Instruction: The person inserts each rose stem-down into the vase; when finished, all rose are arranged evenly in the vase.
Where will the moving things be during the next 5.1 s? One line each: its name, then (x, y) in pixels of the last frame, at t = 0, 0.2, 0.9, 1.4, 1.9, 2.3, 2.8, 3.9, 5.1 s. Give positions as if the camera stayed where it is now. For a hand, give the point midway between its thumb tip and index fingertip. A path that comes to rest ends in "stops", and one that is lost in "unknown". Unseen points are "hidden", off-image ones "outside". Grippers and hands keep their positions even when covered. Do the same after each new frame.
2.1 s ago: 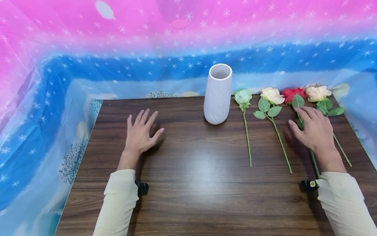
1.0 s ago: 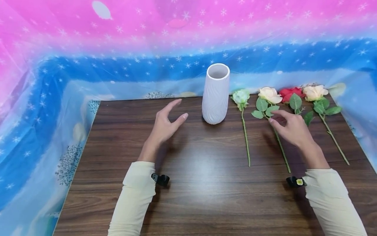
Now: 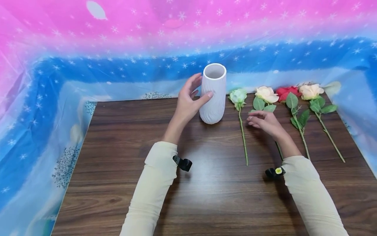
pale green rose: (240, 116) (240, 116) (240, 117) (242, 116) (244, 114) (243, 109) (249, 101) (258, 83) (274, 52)
left hand: (203, 84) (206, 82) (211, 76) stops
right hand: (242, 115) (239, 118) (235, 125) (236, 123) (236, 120) (237, 116) (240, 106) (246, 93) (258, 62)

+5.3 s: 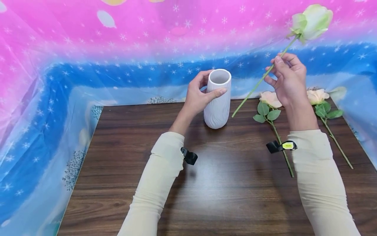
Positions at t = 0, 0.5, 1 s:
pale green rose: (285, 51) (303, 40) (309, 33)
right hand: (268, 60) (285, 46) (293, 38)

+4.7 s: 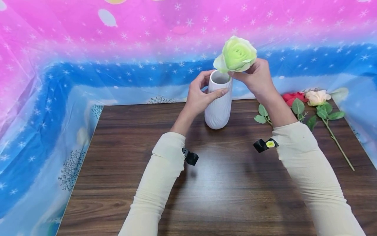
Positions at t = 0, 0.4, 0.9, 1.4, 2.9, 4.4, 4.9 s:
pale green rose: (236, 59) (231, 63) (233, 66) (233, 68) stops
peach rose with leaves: (267, 119) (267, 119) (267, 119) (267, 119) (267, 119) (267, 119) (274, 128)
right hand: (224, 68) (222, 72) (224, 75) (226, 77) (272, 107) (267, 128) (266, 128)

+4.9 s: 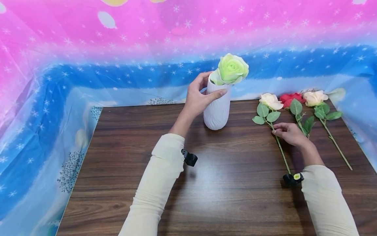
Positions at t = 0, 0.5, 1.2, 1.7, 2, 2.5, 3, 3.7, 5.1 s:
peach rose with leaves: (272, 125) (275, 123) (272, 121) (273, 122) (269, 123) (269, 120) (270, 113) (275, 99) (291, 62)
right hand: (265, 129) (266, 128) (263, 127) (261, 126) (260, 127) (259, 124) (260, 118) (264, 105) (273, 65)

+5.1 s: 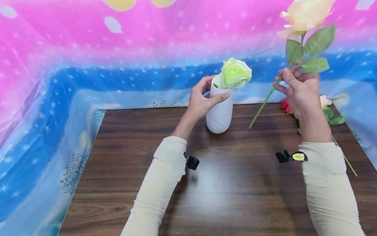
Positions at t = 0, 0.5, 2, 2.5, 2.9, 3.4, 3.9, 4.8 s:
peach rose with leaves: (295, 67) (305, 58) (333, 28) (319, 30) (293, 34) (267, 43) (242, 49) (228, 52)
right hand: (276, 69) (288, 58) (320, 33) (305, 32) (277, 37) (251, 45) (227, 55) (224, 61)

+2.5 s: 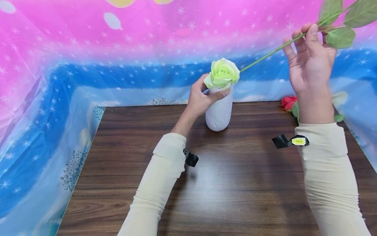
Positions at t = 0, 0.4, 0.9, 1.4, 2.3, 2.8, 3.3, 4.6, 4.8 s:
peach rose with leaves: (318, 28) (292, 32) (267, 41) (242, 46) (228, 49) (210, 58) (206, 59) stops
right hand: (305, 29) (277, 35) (251, 42) (227, 52) (224, 59) (220, 63) (236, 68) (305, 114) (305, 122)

